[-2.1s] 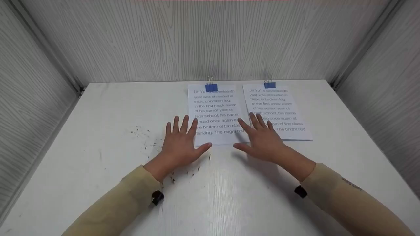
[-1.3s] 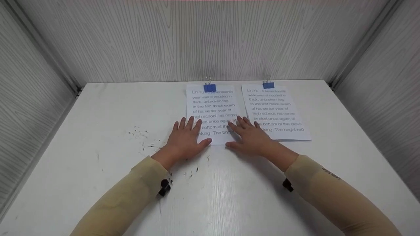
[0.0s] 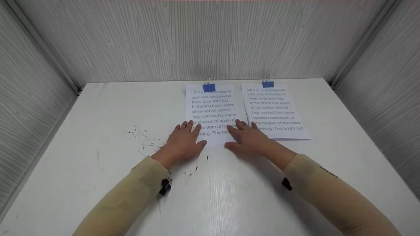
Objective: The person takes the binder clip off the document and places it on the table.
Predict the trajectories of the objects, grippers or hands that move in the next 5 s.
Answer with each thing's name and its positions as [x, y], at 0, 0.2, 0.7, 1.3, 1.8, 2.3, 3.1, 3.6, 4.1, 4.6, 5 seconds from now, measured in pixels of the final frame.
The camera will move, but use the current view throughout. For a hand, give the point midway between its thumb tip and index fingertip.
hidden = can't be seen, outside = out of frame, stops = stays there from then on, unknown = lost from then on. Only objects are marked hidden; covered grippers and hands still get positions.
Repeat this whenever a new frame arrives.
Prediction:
printed paper document: [212, 114] [212, 115] [212, 124] [213, 135] [215, 146] [217, 154] stops
blue binder clip: [209, 87] [209, 89] [208, 96] [209, 104] [210, 113] [212, 118] stops
left hand: [200, 129] [200, 131] [200, 142] unknown
right hand: [224, 132] [224, 134] [225, 145] [227, 160] [229, 174] [231, 186] [239, 109] [235, 106] [232, 110] [232, 108] [232, 113]

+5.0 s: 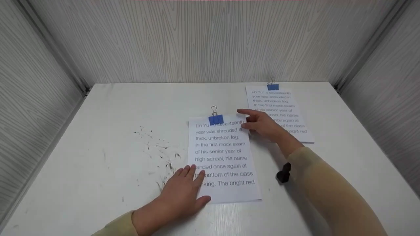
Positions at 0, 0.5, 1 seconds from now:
left hand: [204, 181] [202, 177] [206, 122]

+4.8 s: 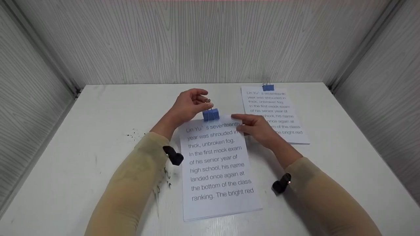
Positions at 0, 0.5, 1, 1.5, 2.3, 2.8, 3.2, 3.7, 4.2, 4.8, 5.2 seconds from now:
blue binder clip: [211, 115] [193, 107] [157, 108] [131, 119] [120, 128] stops
left hand: [208, 96] [188, 90] [151, 91] [125, 101] [113, 111] [112, 110] [120, 102] [179, 130] [201, 168] [205, 183] [201, 179]
right hand: [231, 119] [231, 120] [232, 121] [232, 121] [231, 122] [232, 122] [230, 121] [233, 121] [236, 159] [239, 185] [236, 181]

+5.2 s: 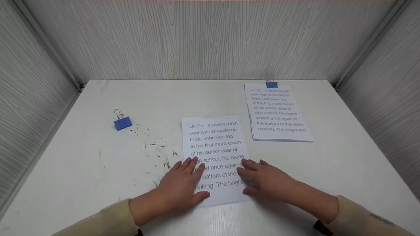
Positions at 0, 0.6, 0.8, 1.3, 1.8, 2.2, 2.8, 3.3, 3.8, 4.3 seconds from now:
printed paper document: [217, 157] [203, 144] [198, 140] [190, 130] [183, 125] [177, 123] [175, 124] [172, 127] stops
left hand: [204, 175] [190, 160] [185, 155] [176, 145] [170, 138] [164, 136] [161, 137] [158, 140] [186, 126] [241, 125]
right hand: [239, 177] [223, 162] [218, 157] [207, 147] [200, 140] unknown

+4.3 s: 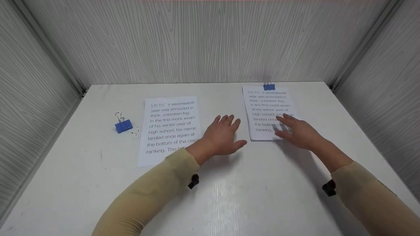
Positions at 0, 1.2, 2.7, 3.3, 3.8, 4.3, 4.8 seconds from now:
printed paper document: [273, 112] [272, 112] [240, 135] [236, 147] stops
blue binder clip: [269, 87] [269, 87] [239, 103] [235, 111] stops
left hand: [239, 127] [258, 142] [222, 175] [215, 191] [214, 154] [207, 109] [209, 112]

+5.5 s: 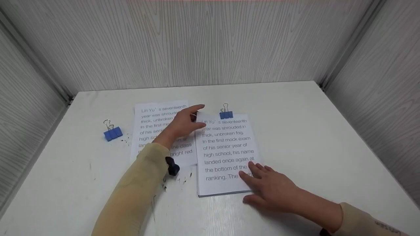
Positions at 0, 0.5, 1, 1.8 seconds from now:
blue binder clip: [226, 115] [227, 114] [228, 111] [239, 111]
right hand: [238, 182] [238, 182] [244, 147] [245, 91]

